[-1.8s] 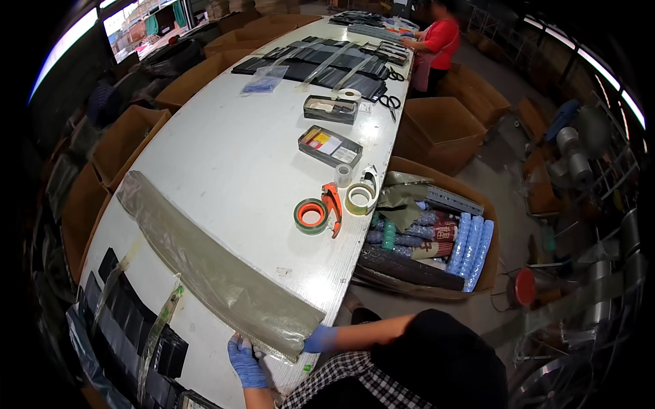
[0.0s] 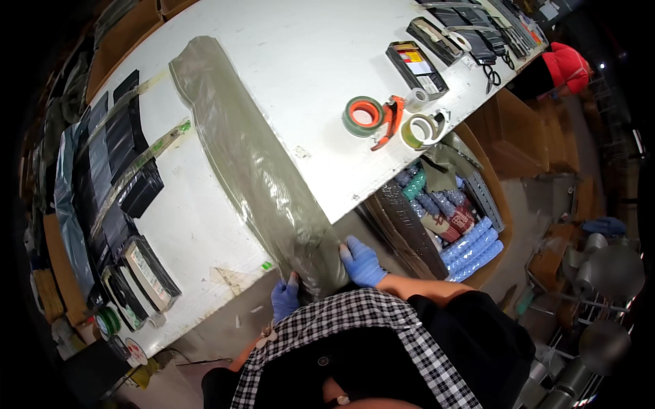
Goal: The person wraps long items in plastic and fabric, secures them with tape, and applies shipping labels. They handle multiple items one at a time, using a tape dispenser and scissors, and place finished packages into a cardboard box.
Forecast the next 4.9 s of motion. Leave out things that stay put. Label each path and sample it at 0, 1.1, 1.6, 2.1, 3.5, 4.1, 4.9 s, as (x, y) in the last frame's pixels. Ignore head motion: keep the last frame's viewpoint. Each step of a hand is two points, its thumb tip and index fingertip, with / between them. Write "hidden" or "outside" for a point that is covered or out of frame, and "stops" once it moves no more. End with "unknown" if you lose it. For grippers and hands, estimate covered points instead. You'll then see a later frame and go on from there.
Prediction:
long olive-green woven plastic package: (261, 174) (273, 207) (273, 218) (284, 194) (268, 186) (270, 180) (281, 185)
orange dispenser with green tape: (372, 118) (358, 137) (342, 288) (360, 227) (413, 261) (412, 262) (398, 213)
left hand: (293, 273)/(295, 274) (341, 295)/(338, 285) (298, 297)/(325, 280) (305, 263)/(308, 263) (312, 233)/(342, 207) (313, 234)/(344, 203) (319, 232)/(349, 200)
right hand: (338, 244)/(342, 244) (368, 143)/(373, 128) (361, 275)/(346, 264) (371, 221)/(360, 210) (434, 277)/(410, 229) (432, 268)/(411, 237) (414, 217)/(385, 210)

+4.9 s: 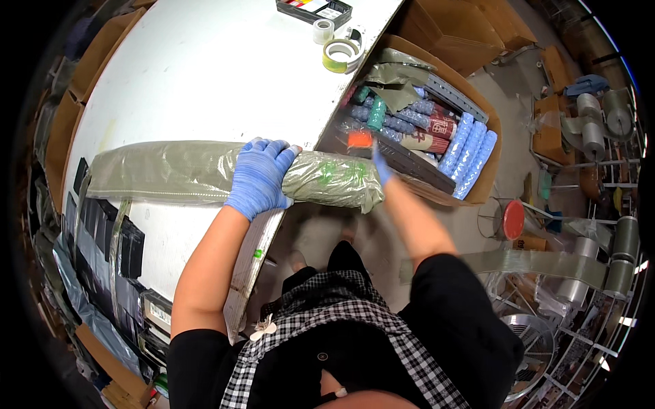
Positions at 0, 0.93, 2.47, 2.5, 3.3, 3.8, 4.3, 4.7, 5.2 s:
long olive-green woven plastic package: (227, 173) (226, 186) (173, 227) (187, 239) (229, 212) (212, 204) (224, 210) stops
orange dispenser with green tape: (361, 140) (333, 97) (246, 107) stops
left hand: (287, 197)/(296, 151) (294, 209)/(301, 167) (258, 311)/(248, 312) (271, 302)/(259, 302) (277, 271)/(274, 273) (277, 267)/(271, 265) (272, 277)/(271, 276) (275, 286)/(266, 287) (268, 285)/(260, 279)
right hand: (377, 135)/(348, 145) (315, 117)/(318, 92) (138, 163)/(127, 146) (146, 199)/(131, 184) (316, 197)/(314, 200) (312, 201)/(306, 198) (299, 203)/(298, 192) (314, 208)/(301, 201) (305, 208)/(305, 200)

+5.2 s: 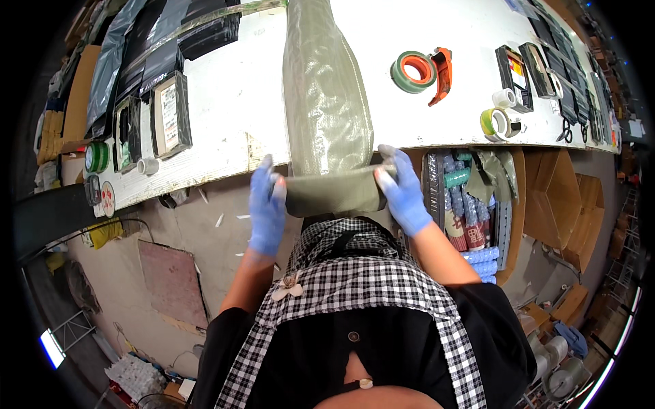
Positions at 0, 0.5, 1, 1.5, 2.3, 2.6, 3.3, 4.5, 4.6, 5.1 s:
long olive-green woven plastic package: (327, 102) (322, 104) (332, 107) (327, 108) (324, 117) (319, 97) (338, 85) (340, 91) stops
white dispenser with yellowish clear tape: (498, 123) (498, 123) (491, 126) (338, 214) (371, 176) (364, 170) (335, 239) (461, 218) (430, 196) (489, 199)
left hand: (281, 181)/(280, 171) (297, 187)/(296, 186) (326, 211)/(332, 201) (275, 201)/(318, 195) (296, 189)/(294, 176) (316, 155)/(358, 160) (340, 156)/(387, 146) (347, 161)/(392, 151) (350, 162)/(395, 154) (352, 163)/(393, 154)
right hand: (376, 172)/(382, 168) (347, 181)/(346, 184) (477, 145)/(487, 128) (363, 210)/(346, 192) (364, 182)/(370, 166) (354, 178)/(356, 174) (316, 268)/(343, 222) (497, 242)/(474, 188) (456, 201)/(429, 174) (462, 177)/(481, 173)

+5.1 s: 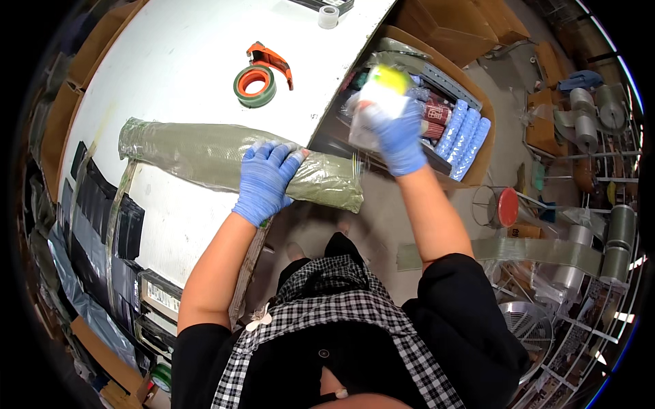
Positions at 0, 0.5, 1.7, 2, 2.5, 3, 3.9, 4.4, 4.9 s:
long olive-green woven plastic package: (233, 158) (234, 163) (152, 190) stops
white dispenser with yellowish clear tape: (381, 104) (319, 56) (309, 43) stops
white shipping label: hidden hidden (166, 290) (158, 307) (157, 240) (162, 223) (185, 275) (136, 133) (167, 184)
left hand: (294, 189)/(306, 151) (372, 208)/(368, 191) (192, 289)/(191, 290) (176, 309)/(175, 311) (197, 276)/(194, 269) (198, 264)/(200, 258) (199, 272)/(195, 273) (274, 351)/(270, 351) (258, 325)/(252, 316)
right hand: (357, 109)/(368, 86) (319, 77)/(313, 60) (274, 204)/(270, 192) (235, 214)/(227, 204) (174, 240)/(171, 232) (179, 229)/(173, 219) (200, 276)/(193, 267) (159, 98)/(160, 95) (149, 186)/(131, 163)

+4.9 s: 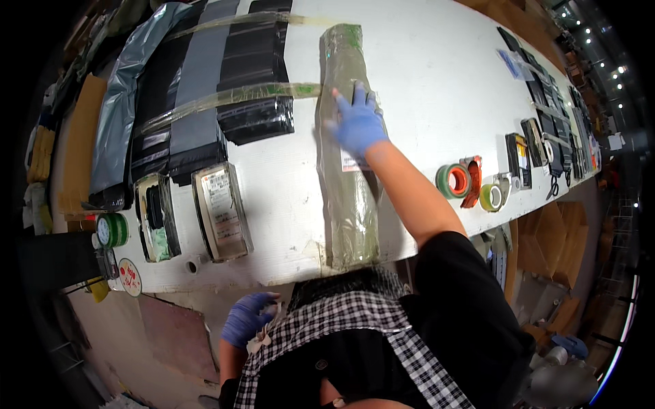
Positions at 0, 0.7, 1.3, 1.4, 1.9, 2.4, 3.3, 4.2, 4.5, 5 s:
long olive-green woven plastic package: (348, 148) (379, 148) outside outside hidden hidden hidden hidden hidden hidden
white shipping label: (353, 155) (385, 153) outside outside hidden hidden hidden hidden hidden hidden
loose olive-green woven plastic piece: hidden hidden hidden hidden hidden hidden (495, 234) (495, 234) (495, 234) (468, 256)
left hand: (276, 308)/(276, 297) (360, 170)/(371, 173) (431, 145)/(438, 115) (368, 183)/(367, 161) (347, 250)/(350, 234) (358, 273)/(361, 242) (463, 233)/(484, 220) (457, 231)/(472, 217) (457, 229)/(471, 215) (460, 230)/(477, 218)
right hand: (329, 128)/(338, 93) (395, 246)/(394, 225) outside (452, 2)/outside (380, 239)/(380, 227) (377, 256)/(386, 230) (446, 292)/(447, 290) (483, 266)/(495, 266) (490, 258)/(499, 251) (492, 282)/(497, 272)

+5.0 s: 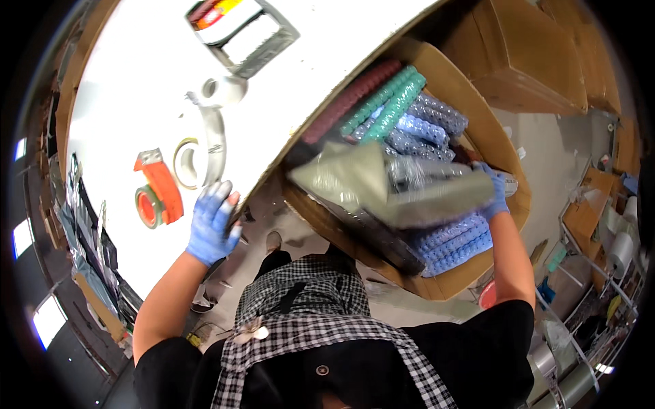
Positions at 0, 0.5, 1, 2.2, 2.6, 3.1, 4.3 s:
gray rolled mat in clear plastic: (450, 176) (462, 197) (212, 302) (148, 258) stops
loose olive-green woven plastic piece: (374, 184) (329, 204) (292, 236) (348, 210) stops
left hand: (235, 222)/(237, 193) (395, 220)/(374, 164) (318, 343)/(351, 310) (218, 346)/(220, 331) (235, 348)/(229, 337) (257, 353)/(255, 340) (258, 353)/(255, 339)
right hand: (467, 189)/(469, 167) (498, 258)/(513, 196) (245, 340)/(258, 284) (223, 339)/(222, 333) (256, 362)/(250, 348) (257, 358)/(255, 354) (275, 356)/(276, 358)

